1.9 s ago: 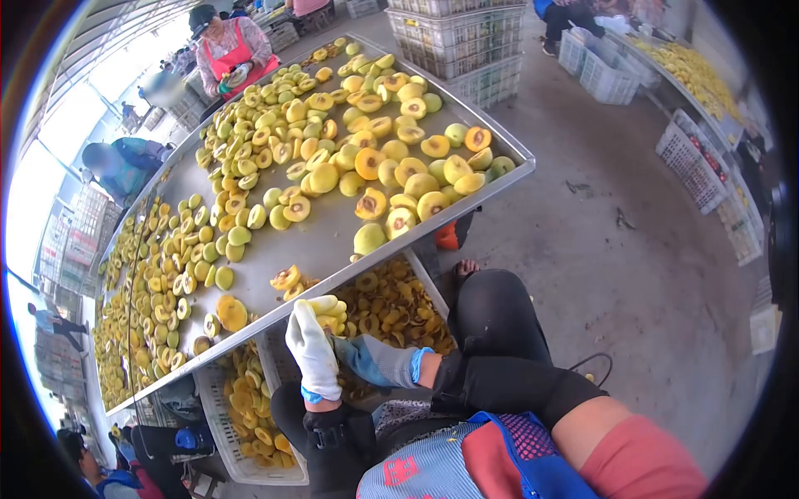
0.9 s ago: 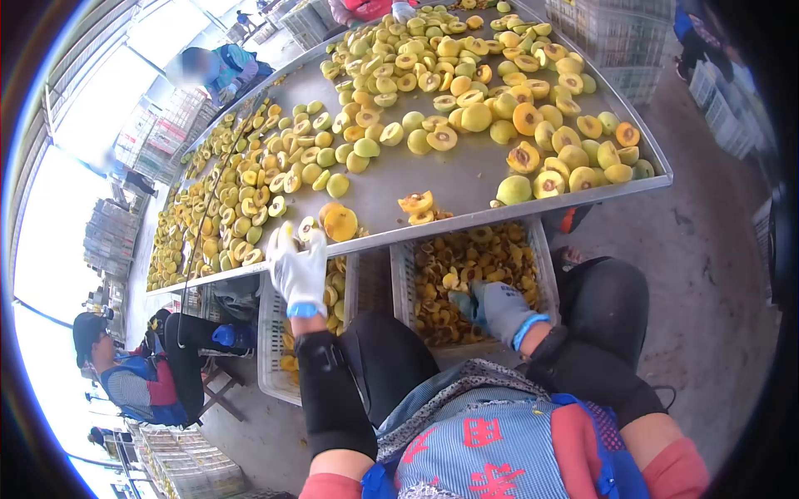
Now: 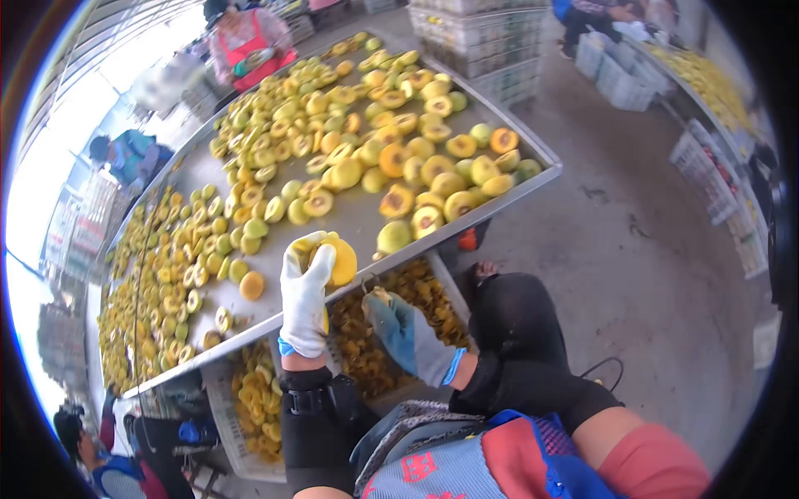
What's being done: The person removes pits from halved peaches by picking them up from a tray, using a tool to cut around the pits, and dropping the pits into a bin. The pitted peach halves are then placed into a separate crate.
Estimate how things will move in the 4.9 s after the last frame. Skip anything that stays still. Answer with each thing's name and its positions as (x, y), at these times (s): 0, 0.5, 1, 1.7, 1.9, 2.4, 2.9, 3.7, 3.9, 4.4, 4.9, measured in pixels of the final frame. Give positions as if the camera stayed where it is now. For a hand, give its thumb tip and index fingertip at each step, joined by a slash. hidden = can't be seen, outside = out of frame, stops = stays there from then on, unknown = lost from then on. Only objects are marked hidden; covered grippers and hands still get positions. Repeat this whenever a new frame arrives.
metal pitting tool: (371, 286) (482, 228) (500, 220) (464, 219) (445, 226) (337, 305) (329, 321) (334, 327) (335, 328) (340, 348) hidden
large golden peach half: (337, 262) (487, 112) (501, 123) stops
yellow peach half: hidden hidden hidden hidden (332, 230) (323, 303) (319, 317) (319, 338) (324, 329) (329, 338) (336, 339)
large orange peach half: hidden hidden hidden (385, 196) (371, 218) stops
left hand: (327, 250)/(323, 236) (502, 109)/(484, 95) (421, 193)/(419, 182) (385, 209)/(379, 186) (347, 234)/(340, 211) (312, 295)/(313, 272) (317, 313)/(302, 297) (289, 329)/(314, 304) (303, 319)/(319, 299) (307, 322)/(322, 306) (310, 322)/(332, 317)
right hand: (368, 309)/(360, 306) (472, 259)/(461, 246) (493, 235)/(465, 255) (459, 233)/(436, 259) (438, 247)/(422, 268) (341, 322)/(341, 321) (335, 333)/(324, 350) (343, 349)/(327, 379) (340, 337)/(329, 362) (341, 356)/(355, 349) (338, 362)/(332, 370)

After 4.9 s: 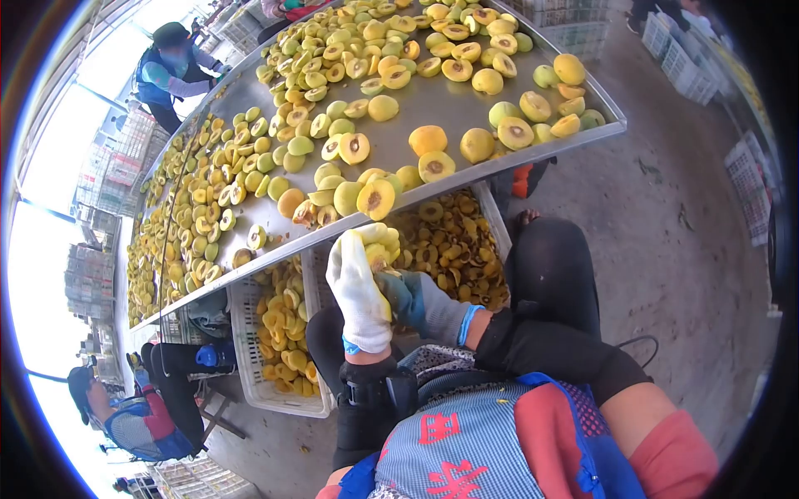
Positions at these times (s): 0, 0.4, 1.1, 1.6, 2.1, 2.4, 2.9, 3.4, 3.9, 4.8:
metal pitting tool: hidden hidden (371, 282) (385, 237) (402, 216) (388, 243) (381, 256) (374, 270) (401, 224) (391, 250)
yellow peach half: (377, 257) (380, 266) (370, 268) (258, 256) hidden hidden hidden hidden hidden hidden
yellow peach half with red pit: (376, 198) (376, 198) (376, 198) (376, 198) (372, 203) (377, 236) (383, 249) (326, 262) hidden hidden
yellow-green peach half: (348, 198) (348, 198) (348, 198) (348, 198) (348, 198) (348, 198) (348, 198) (348, 198) (359, 186) (383, 240)
left hand: (352, 235)/(376, 232) (362, 238)/(393, 251) (329, 241)/(360, 244) (270, 238)/(251, 232) (373, 196)/(362, 180) (344, 214)/(371, 196) (359, 224)/(391, 224) (288, 242)/(309, 232) (370, 185)/(355, 169) (341, 210)/(389, 210)
right hand: (375, 284)/(366, 294) (380, 276)/(399, 324) (378, 285)/(392, 331) (394, 237)/(391, 289) (406, 239)/(396, 240) (390, 255)/(390, 257) (386, 273)/(385, 285) (398, 267)/(408, 318) (409, 235)/(397, 251) (388, 264)/(398, 258)

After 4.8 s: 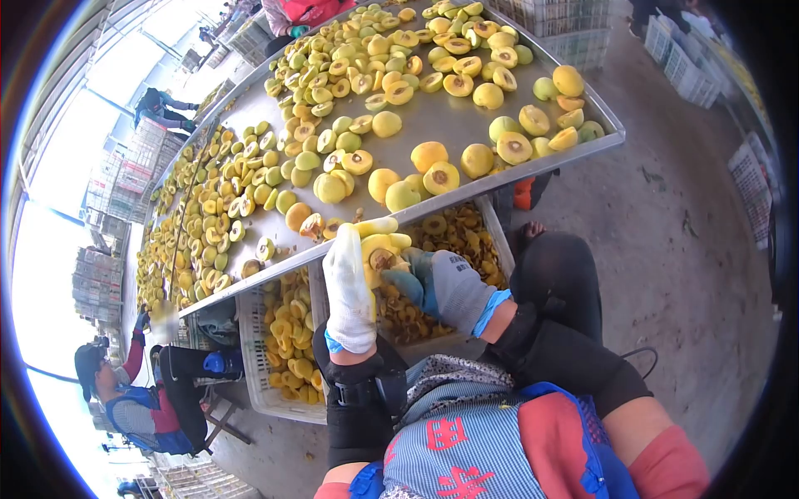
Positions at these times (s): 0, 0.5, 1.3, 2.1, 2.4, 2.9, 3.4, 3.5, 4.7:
metal pitting tool: (391, 264) (390, 269) hidden hidden (393, 286) (406, 237) (408, 255) (410, 234) (390, 271)
yellow-green peach half: (380, 256) (373, 261) (365, 261) (346, 285) (246, 314) hidden hidden hidden hidden
orange-yellow peach half: (383, 185) (383, 185) (383, 185) (383, 185) (383, 185) (383, 185) (375, 184) (354, 182) (378, 254)
left hand: (343, 227)/(388, 226) (336, 236)/(379, 229) (346, 237)/(376, 225) (320, 251)/(354, 241) (263, 294)/(257, 289) (350, 162)/(334, 148) (382, 179)/(366, 163) (355, 169)/(350, 151) (348, 232)/(380, 229)
right hand: (387, 278)/(398, 272) (383, 287)/(378, 282) (385, 287)/(371, 274) (395, 284)/(407, 324) (398, 269)/(402, 309) (409, 251)/(401, 264) (407, 261)/(407, 266) (413, 255)/(405, 254) (384, 285)/(383, 287)

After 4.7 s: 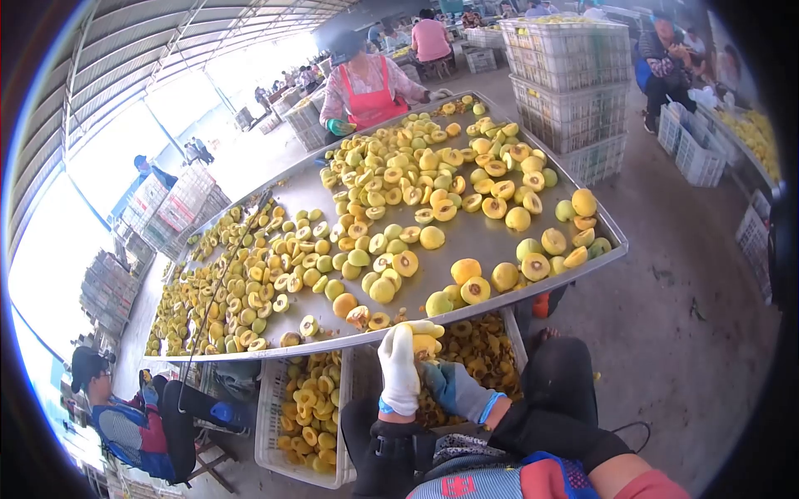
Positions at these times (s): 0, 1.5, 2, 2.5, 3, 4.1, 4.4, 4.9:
metal pitting tool: (427, 361) (433, 351) (434, 338) (422, 343) (426, 348) (422, 364) (421, 368) (452, 332)
orange-yellow peach half: (423, 346) (299, 362) hidden hidden hidden hidden hidden hidden
yellow peach half: (382, 289) (382, 289) (384, 278) (415, 339) (421, 340) (434, 358) (380, 343) hidden
left hand: (405, 326)/(428, 327) (305, 345)/(297, 344) (393, 281)/(384, 272) (410, 321)/(422, 313) (401, 328)/(426, 319) (416, 334)/(437, 353) (352, 321)/(371, 320) (448, 294)/(427, 280)
right hand: (422, 370)/(419, 373) (434, 355)/(433, 387) (436, 351)/(429, 354) (423, 354)/(424, 355) (425, 362)/(421, 365) (422, 374)/(438, 395) (431, 364)/(436, 402) (456, 345)/(443, 343)

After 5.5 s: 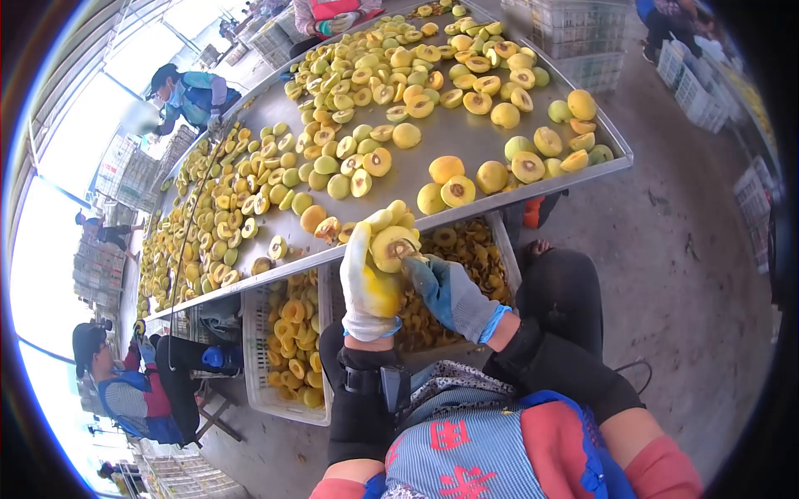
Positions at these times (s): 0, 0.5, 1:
metal pitting tool: (407, 253) (404, 272) hidden
greenish peach half: (395, 248) (393, 266) (397, 270)
left hand: (361, 228)/(385, 210) (372, 251)/(391, 237) (369, 258)/(390, 241)
right hand: (408, 268)/(409, 273) (405, 284)/(394, 291) (394, 302)/(392, 301)

